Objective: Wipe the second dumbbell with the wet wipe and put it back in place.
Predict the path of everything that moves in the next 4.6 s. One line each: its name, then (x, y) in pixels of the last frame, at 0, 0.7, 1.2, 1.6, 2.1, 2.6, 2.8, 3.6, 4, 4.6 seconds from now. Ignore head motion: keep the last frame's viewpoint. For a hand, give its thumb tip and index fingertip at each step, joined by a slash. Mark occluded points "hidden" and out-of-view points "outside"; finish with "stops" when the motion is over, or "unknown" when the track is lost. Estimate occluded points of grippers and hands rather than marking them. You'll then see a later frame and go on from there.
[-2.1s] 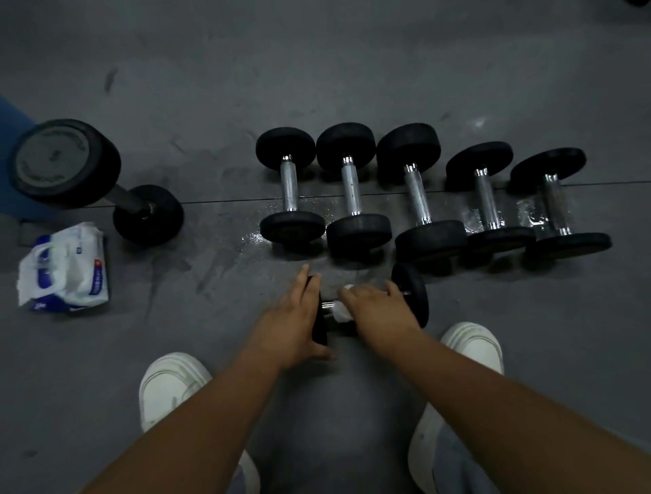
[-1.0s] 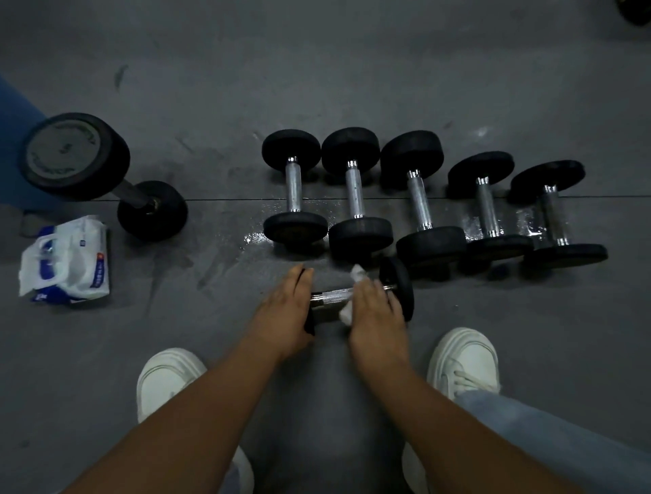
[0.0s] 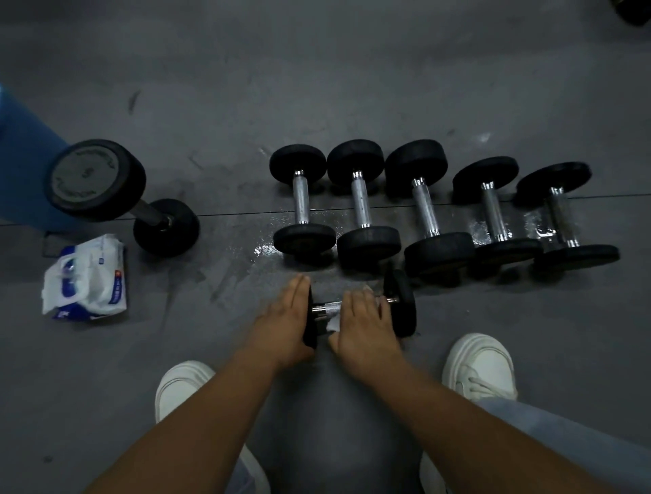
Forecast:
white wet wipe: (335, 321) (341, 300) (336, 303) (349, 316) (344, 309) (339, 302) (343, 314) (348, 300) (337, 307) hidden
left hand: (314, 347)/(306, 271) (314, 343)/(304, 266) (315, 338)/(305, 266) (321, 339)/(308, 281) (320, 340)/(300, 268) (319, 343)/(303, 270) (313, 350)/(307, 278) (314, 335)/(306, 266) (315, 339)/(308, 267) (327, 350)/(304, 275)
right hand: (337, 334)/(353, 307) (342, 297)/(337, 292) (352, 303)/(343, 290) (355, 315)/(350, 310) (333, 314)/(324, 308) (352, 305)/(342, 290) (354, 324)/(344, 311) (349, 295)/(350, 297) (348, 305)/(345, 297) (344, 327)/(337, 312)

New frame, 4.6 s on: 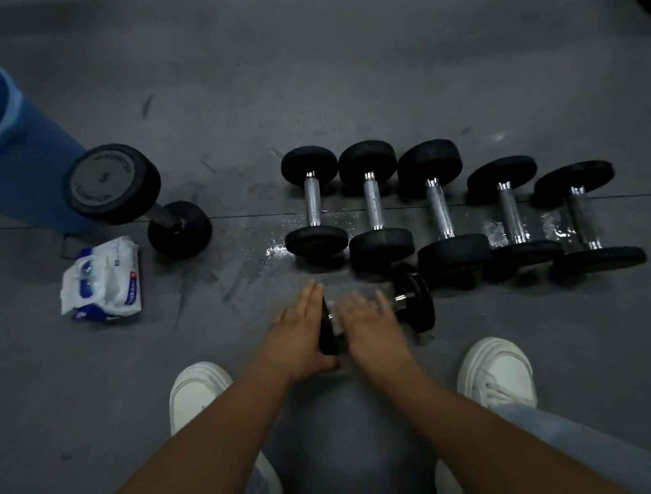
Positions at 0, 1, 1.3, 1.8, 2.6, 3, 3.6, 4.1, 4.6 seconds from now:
small black dumbbell with chrome handle: (373, 310) (374, 325) (376, 319) (374, 309) (376, 316) (376, 313) (366, 320) (369, 308) (369, 307)
white wet wipe: hidden (360, 327) (354, 330) (366, 325) (364, 320) (371, 321) (355, 327) (358, 304) (356, 306)
left hand: (340, 354)/(317, 278) (335, 363)/(323, 282) (339, 361)/(326, 282) (333, 348)/(322, 271) (339, 356)/(327, 278) (341, 357)/(325, 279) (325, 352)/(317, 285) (331, 345)/(328, 272) (331, 344)/(328, 272)
right hand: (357, 330)/(350, 315) (370, 337)/(365, 324) (362, 341)/(360, 312) (369, 322)/(373, 302) (374, 328)/(364, 319) (375, 335)/(377, 304) (357, 338)/(357, 324) (367, 297)/(362, 286) (361, 301)/(360, 300)

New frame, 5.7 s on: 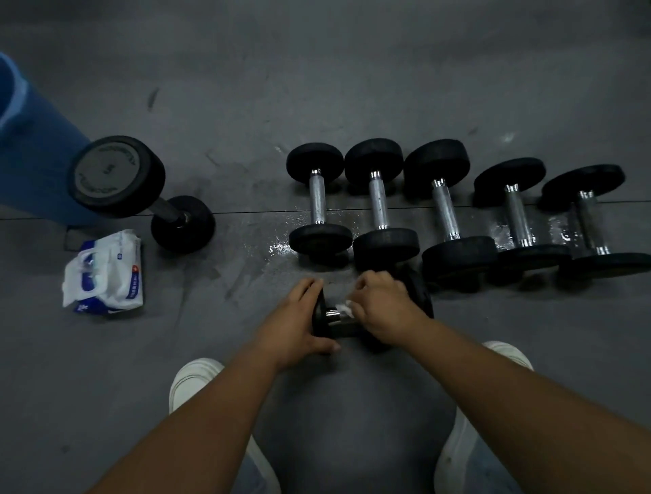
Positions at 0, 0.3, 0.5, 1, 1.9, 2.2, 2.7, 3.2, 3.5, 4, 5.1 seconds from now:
white wet wipe: (346, 309) (362, 303) (342, 313) hidden hidden (371, 286) hidden hidden hidden hidden hidden
left hand: (338, 350)/(319, 275) (339, 348)/(320, 276) (337, 344)/(318, 275) (336, 347)/(318, 270) (328, 331)/(320, 261) (330, 334)/(323, 257) (338, 354)/(326, 279) (329, 350)/(318, 273) (329, 349)/(320, 273) (336, 355)/(318, 278) (331, 346)/(324, 270)
right hand: (347, 305)/(349, 301) (374, 296)/(371, 290) (347, 314)/(347, 313) (346, 315)/(340, 300) (373, 303)/(363, 295) (376, 303)/(368, 287) (370, 314)/(360, 307) (347, 315)/(332, 301) (356, 318)/(341, 308) (370, 308)/(361, 298) (340, 310)/(333, 306)

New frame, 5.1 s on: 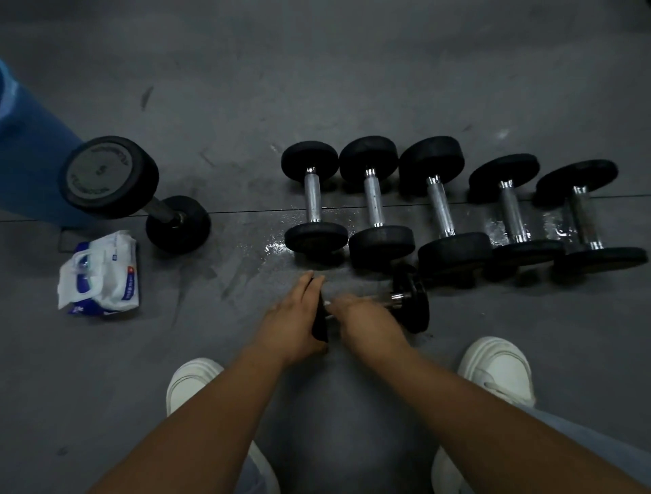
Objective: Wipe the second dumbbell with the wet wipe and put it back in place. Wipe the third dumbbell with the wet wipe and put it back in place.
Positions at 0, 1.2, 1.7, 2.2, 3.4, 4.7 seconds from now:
small black dumbbell with chrome handle: (368, 305) (372, 314) (373, 314) (372, 317) (349, 309) (212, 224)
white wet wipe: hidden hidden (345, 300) (345, 302) (395, 244) (284, 149)
left hand: (327, 344)/(320, 269) (339, 345)/(332, 270) (325, 337)/(334, 271) (330, 347)/(325, 277) (336, 306)/(347, 237) (248, 243)/(217, 162)
right hand: (336, 308)/(329, 304) (371, 313)/(364, 306) (355, 316)/(345, 296) (355, 320)/(344, 290) (398, 272)/(387, 248) (307, 223)/(283, 150)

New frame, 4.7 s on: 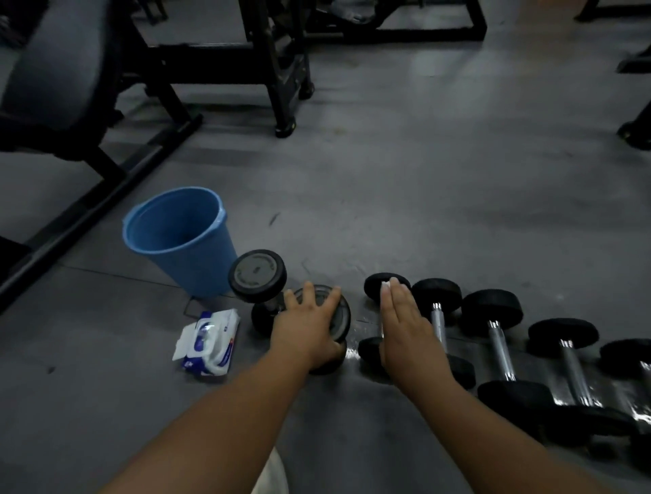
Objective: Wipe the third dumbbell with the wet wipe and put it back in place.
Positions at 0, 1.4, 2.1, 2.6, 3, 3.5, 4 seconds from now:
small black dumbbell with chrome handle: (384, 324) (387, 318) (366, 418) (363, 416) (440, 463) (440, 457) (437, 446)
white wet wipe: (387, 285) (413, 309) (360, 397) (385, 412) (406, 424) (433, 441) hidden
left hand: (346, 345)/(338, 284) (382, 344)/(394, 329) (338, 465)/(338, 477) (328, 442)/(332, 450) (390, 469)/(393, 477) (390, 477)/(400, 410) (396, 469)/(395, 397)
right hand: (393, 340)/(386, 286) (422, 355)/(415, 312) (384, 445)/(364, 411) (364, 408)/(359, 404) (441, 463)/(431, 454) (443, 492)/(434, 432) (414, 489)/(407, 450)

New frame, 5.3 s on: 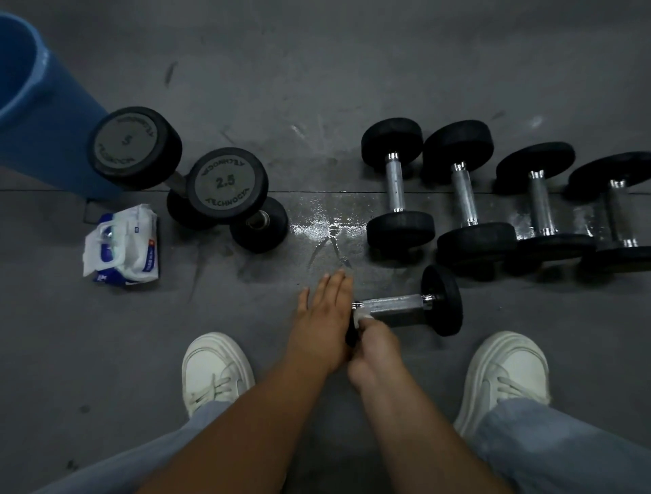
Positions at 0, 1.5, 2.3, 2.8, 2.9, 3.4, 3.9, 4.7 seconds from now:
white wet wipe: (360, 317) (363, 329) (360, 318) (359, 306) (356, 299) (365, 329) (364, 320) (368, 316)
right hand: (350, 316)/(340, 311) (364, 334)/(353, 333) (355, 318)/(357, 310) (363, 347)/(360, 316) (360, 313)/(358, 295) (361, 342)/(352, 338) (354, 324)/(353, 317) (352, 308)/(341, 314)

